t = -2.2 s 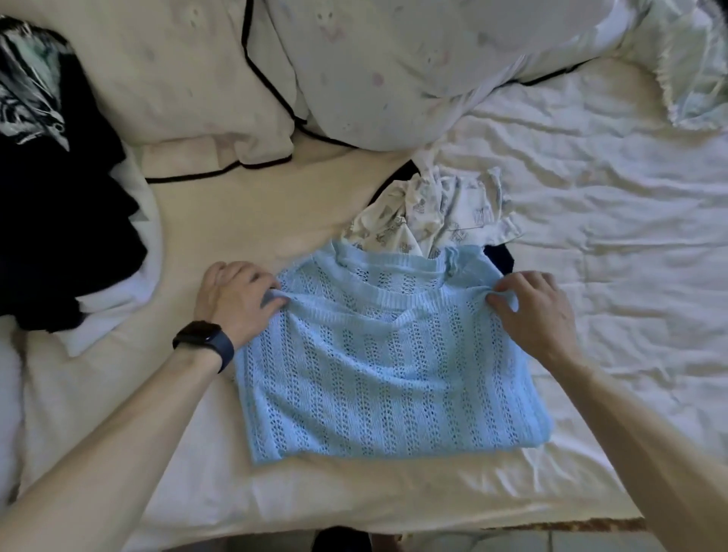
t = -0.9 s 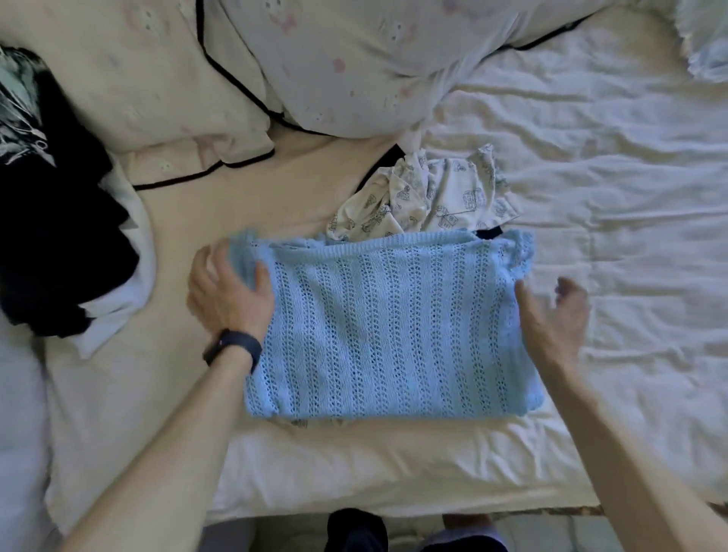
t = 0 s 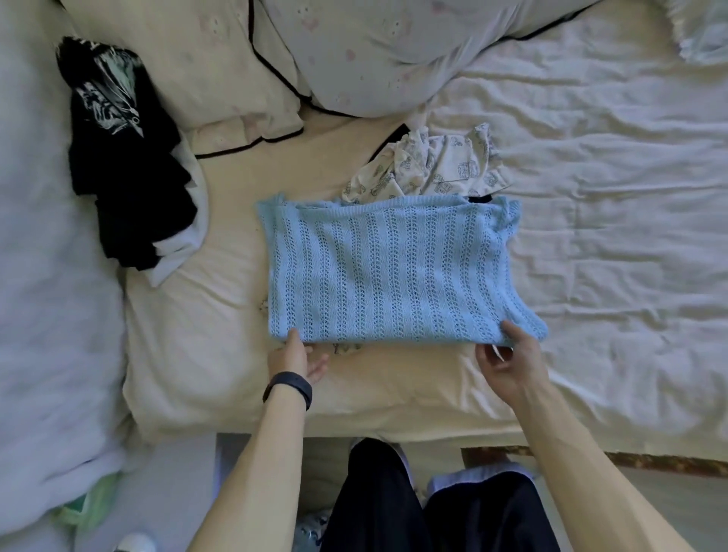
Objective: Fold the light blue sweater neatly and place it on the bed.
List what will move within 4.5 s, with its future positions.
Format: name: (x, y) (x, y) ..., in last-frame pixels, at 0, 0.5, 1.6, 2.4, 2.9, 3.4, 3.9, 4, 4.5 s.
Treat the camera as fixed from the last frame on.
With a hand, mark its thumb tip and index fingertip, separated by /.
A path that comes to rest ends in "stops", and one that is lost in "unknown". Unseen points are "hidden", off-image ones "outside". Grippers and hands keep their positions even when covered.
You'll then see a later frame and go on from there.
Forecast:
light blue knit sweater: (394, 271) (396, 262) (711, 249) (658, 290) (652, 282) (651, 279) (659, 286) (655, 286) (648, 287)
left hand: (296, 328)/(309, 342) (295, 293)/(293, 294) (576, 270)/(563, 274) (542, 254)/(509, 240) (554, 171)/(537, 172) (554, 233)/(513, 228) (529, 297)/(501, 298) (537, 295)/(503, 283) (626, 242)/(623, 210)
right hand: (494, 321)/(492, 319) (522, 307)/(526, 304) outside outside (679, 226)/(677, 225) outside outside outside (707, 307)/outside

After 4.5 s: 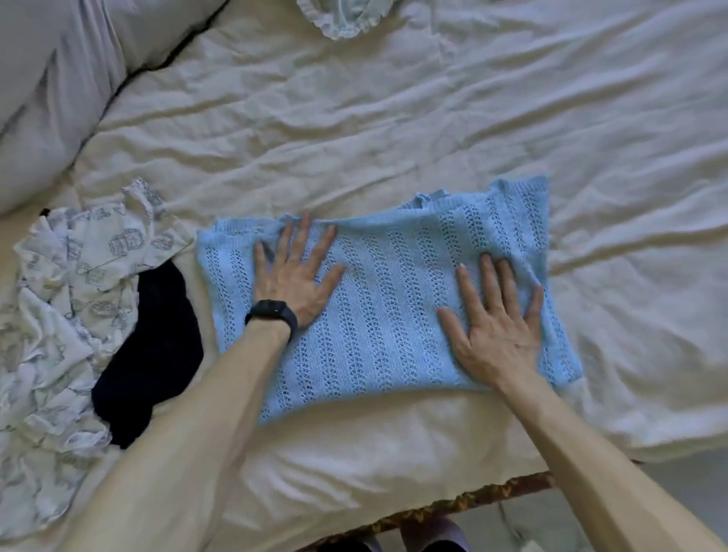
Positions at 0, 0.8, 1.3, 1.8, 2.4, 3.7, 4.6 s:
light blue knit sweater: (391, 302) (384, 305) (407, 340) (399, 337) (399, 337) (313, 358) (317, 358)
left hand: (339, 263)/(327, 225) (238, 375)/(247, 395) (261, 424)/(228, 442) (319, 306)/(296, 272) (564, 393)/(574, 338) (258, 461)/(253, 455) (309, 323)/(310, 278)
right hand: (448, 308)/(470, 268) (517, 347)/(524, 351) (560, 387)/(604, 380) (445, 285)/(453, 243) (634, 335)/(628, 304) (254, 313)/(258, 304) (350, 407)/(386, 396)

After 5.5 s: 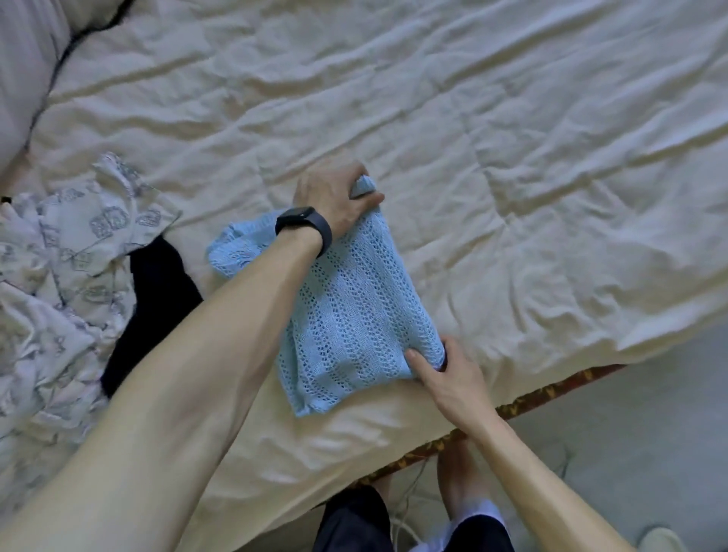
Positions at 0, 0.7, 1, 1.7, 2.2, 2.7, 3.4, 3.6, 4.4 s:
light blue knit sweater: (341, 302) (329, 294) (337, 296) (387, 405) (390, 414) (371, 347) (362, 341) (362, 341) (368, 352)
left hand: (383, 192)/(366, 182) (358, 341)/(327, 297) (316, 366)/(294, 384) (353, 492)/(332, 491) (350, 484)/(331, 450) (307, 319)/(291, 340) (377, 351)/(367, 309) (369, 346)/(356, 306) (316, 358)/(316, 348)
right hand: (408, 352)/(422, 351) (332, 267)/(341, 214) (408, 341)/(414, 339) (479, 451)/(491, 438) (477, 465)/(469, 401) (430, 297)/(440, 288) (388, 317)/(389, 280) (387, 317)/(393, 277) (421, 326)/(417, 309)

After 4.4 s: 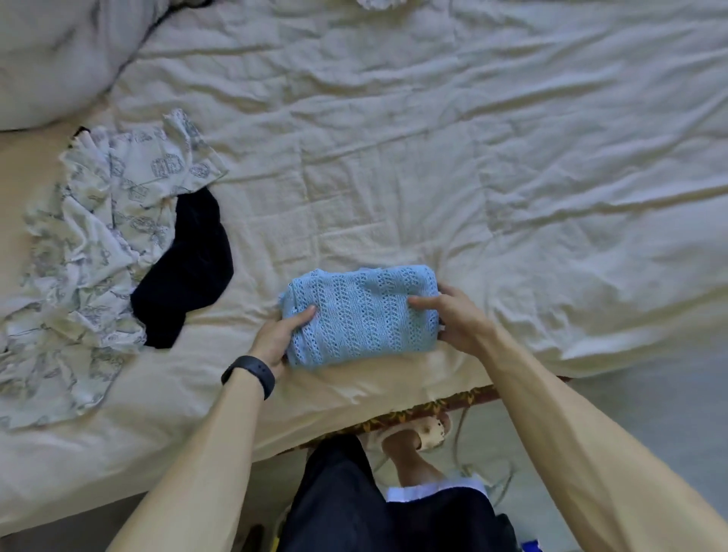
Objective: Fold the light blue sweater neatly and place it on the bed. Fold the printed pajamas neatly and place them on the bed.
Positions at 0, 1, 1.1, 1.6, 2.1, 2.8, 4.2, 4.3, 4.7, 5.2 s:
light blue knit sweater: (362, 314) hidden hidden hidden outside outside outside outside outside hidden

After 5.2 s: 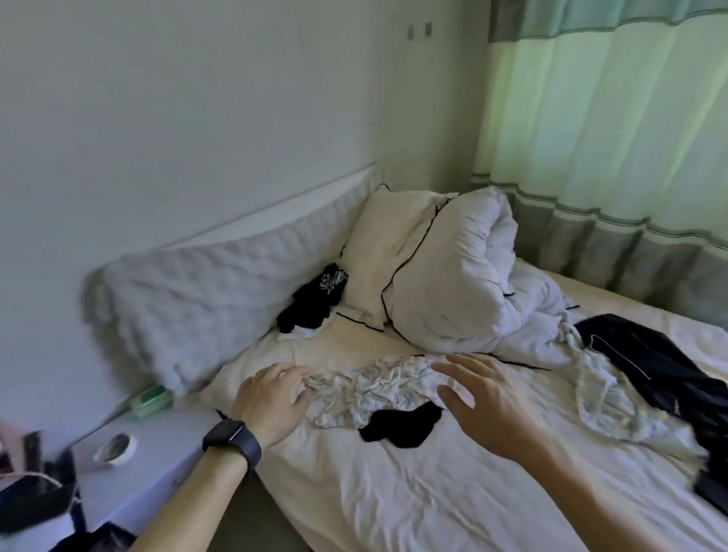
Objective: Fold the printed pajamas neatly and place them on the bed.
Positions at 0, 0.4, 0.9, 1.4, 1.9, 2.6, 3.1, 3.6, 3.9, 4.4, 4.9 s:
white printed pajama top: (375, 390) (375, 390) (375, 390) (358, 371) (363, 284) (384, 263) (387, 289) (372, 278) (356, 307) (344, 308) (334, 346)
left hand: (309, 387)/(310, 367) (280, 385)/(284, 369) (283, 400)/(288, 384) (279, 398)/(288, 388) (366, 239)/(377, 214) (403, 181)/(391, 184) (344, 226)/(335, 233) (341, 196)/(350, 205) (333, 239)/(342, 245) (322, 221)/(328, 224) (315, 288)/(314, 288)
right hand: (440, 385)/(431, 363) (370, 379)/(365, 364) (339, 392)/(357, 376) (366, 349)/(369, 353) (380, 226)/(380, 221) (399, 175)/(407, 160) (450, 193)/(445, 184) (427, 232)/(439, 223) (419, 249)/(419, 242) (408, 265)/(404, 253) (389, 323)/(392, 331)

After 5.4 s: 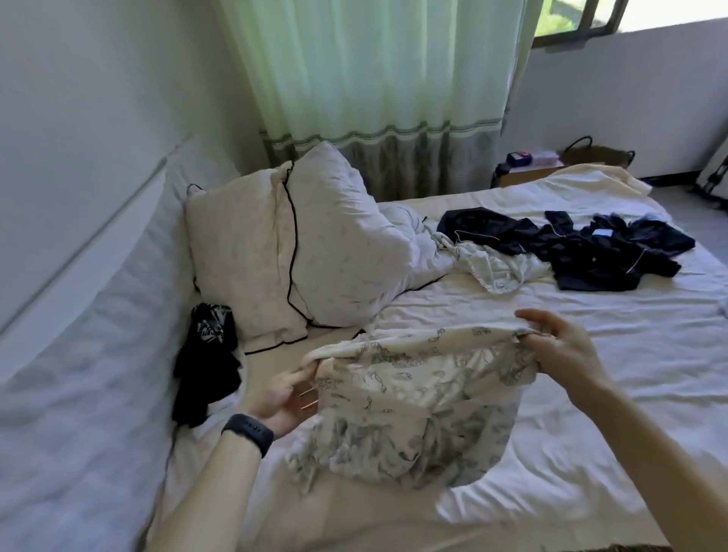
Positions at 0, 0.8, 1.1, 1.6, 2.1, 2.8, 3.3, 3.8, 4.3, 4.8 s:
white printed pajama top: (409, 410) (366, 409) (345, 409) (384, 474) outside (394, 403) (398, 412) (398, 416) (414, 441) (415, 435)
left hand: (320, 366)/(335, 370) (269, 353)/(275, 369) (266, 361)/(282, 361) (229, 433)/(263, 416) (325, 490)/(311, 514) (352, 317)/(340, 306) (382, 543)/(360, 488) (350, 506)/(352, 488) outside outside/(343, 551)
right hand: (517, 336)/(510, 313) (459, 328)/(460, 359) (434, 295)/(447, 341) (501, 362)/(531, 409) (570, 455)/(571, 472) (428, 312)/(444, 297) (442, 518)/(458, 475) (470, 516)/(466, 496) outside/(549, 541) outside/(525, 534)

